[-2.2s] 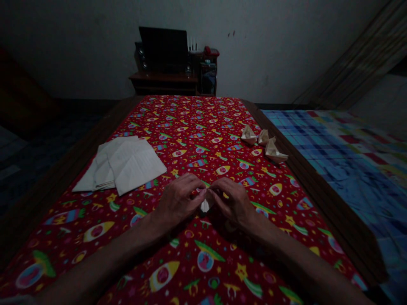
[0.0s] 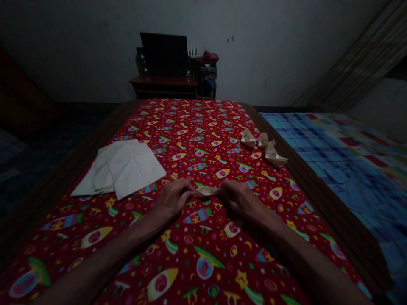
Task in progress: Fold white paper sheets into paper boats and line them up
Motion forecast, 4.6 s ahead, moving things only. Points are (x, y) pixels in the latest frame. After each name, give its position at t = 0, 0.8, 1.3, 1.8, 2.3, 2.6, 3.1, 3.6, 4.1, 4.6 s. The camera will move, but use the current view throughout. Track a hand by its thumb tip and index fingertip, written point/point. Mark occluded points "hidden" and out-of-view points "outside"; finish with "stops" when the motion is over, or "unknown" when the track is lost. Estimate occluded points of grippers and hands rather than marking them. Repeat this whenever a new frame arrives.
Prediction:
folded paper boat: (205, 191) (203, 197) (198, 194) (197, 196) (204, 196) (202, 192) (205, 194) (205, 195) (204, 189) (204, 191)
left hand: (194, 191)/(194, 194) (194, 193)/(196, 195) (201, 201)/(198, 187) (202, 200)/(202, 187) (196, 190)/(200, 185) (197, 192)/(200, 183) (196, 195)/(192, 198) (197, 194)/(198, 196) (196, 186)/(196, 184) (200, 190)/(199, 190)
right hand: (223, 194)/(224, 198) (209, 206)/(208, 199) (212, 199)/(212, 198) (211, 200)/(211, 196) (216, 198)/(216, 202) (217, 197)/(218, 201) (220, 197)/(219, 202) (214, 193)/(212, 189) (215, 190)/(210, 188) (213, 190)/(210, 191)

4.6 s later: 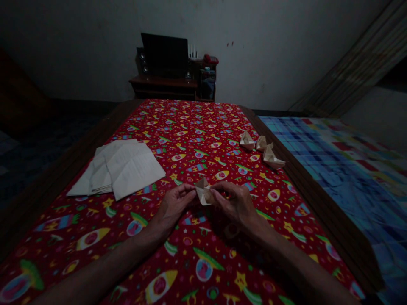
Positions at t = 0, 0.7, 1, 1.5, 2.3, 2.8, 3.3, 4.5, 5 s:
folded paper boat: (203, 192) (204, 191) (207, 193) (207, 193) (207, 193) (209, 193) (210, 188) (271, 148) (273, 154)
left hand: (200, 191)/(198, 192) (203, 195)/(201, 194) (202, 195)/(199, 192) (204, 195)/(202, 193) (205, 197)/(209, 197) (205, 199)/(210, 195) (205, 202)/(210, 183) (201, 198)/(206, 192) (204, 199)/(208, 195)
right hand: (213, 191)/(209, 193) (210, 195)/(206, 197) (211, 195)/(206, 199) (210, 194)/(206, 199) (209, 195)/(205, 205) (212, 193)/(210, 206) (214, 191)/(210, 198) (275, 151)/(272, 155) (280, 150)/(281, 153)

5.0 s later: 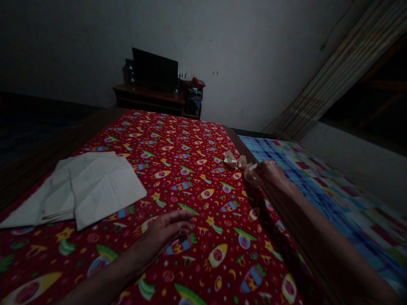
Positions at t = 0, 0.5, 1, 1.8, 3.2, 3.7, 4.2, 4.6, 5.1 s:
left hand: (189, 223)/(193, 217) (189, 222)/(193, 217) (188, 223)/(192, 217) (188, 224)/(193, 219) (126, 201)/(134, 194) unknown
right hand: (259, 169)/(259, 172) (255, 172)/(256, 173) (255, 172)/(256, 173) (253, 173)/(255, 173) (202, 218)/(204, 222) (235, 191)/(231, 191) unknown

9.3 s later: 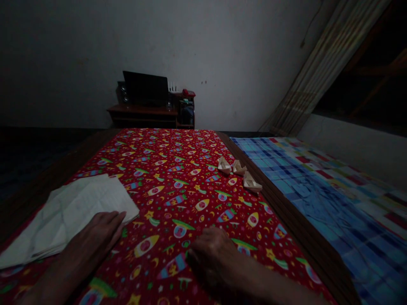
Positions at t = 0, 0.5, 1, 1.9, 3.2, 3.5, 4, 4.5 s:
white paper sheet: (100, 205) (101, 205) (154, 222) (178, 229) (180, 220) (181, 224) stops
left hand: (119, 227)/(128, 220) (118, 219)/(120, 220) (157, 254)/(164, 252) (151, 241)/(154, 246) (158, 222)/(157, 224) (161, 224)/(159, 222) (159, 226)/(159, 216) (181, 244)/(189, 226)
right hand: (198, 257)/(201, 262) (192, 256)/(191, 260) (192, 254)/(183, 234) (201, 237)/(198, 240) (192, 222)/(196, 231) (194, 227)/(201, 237) (195, 224)/(205, 236) (194, 223)/(204, 235)

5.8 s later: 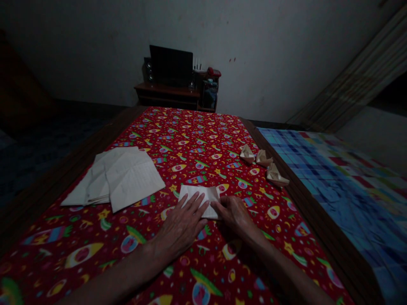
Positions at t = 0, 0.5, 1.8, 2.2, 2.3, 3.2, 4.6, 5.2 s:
left hand: (205, 222)/(211, 203) (205, 222)/(211, 203) (196, 229)/(207, 212) (186, 221)/(190, 200) (188, 220)/(192, 199) (191, 218)/(194, 217) (195, 199)/(189, 203) (204, 212)/(211, 203)
right hand: (214, 202)/(221, 215) (214, 202)/(221, 215) (214, 243)/(210, 214) (204, 228)/(200, 211) (200, 227)/(193, 210) (211, 215)/(205, 210) (220, 207)/(222, 217) (220, 206)/(223, 216)

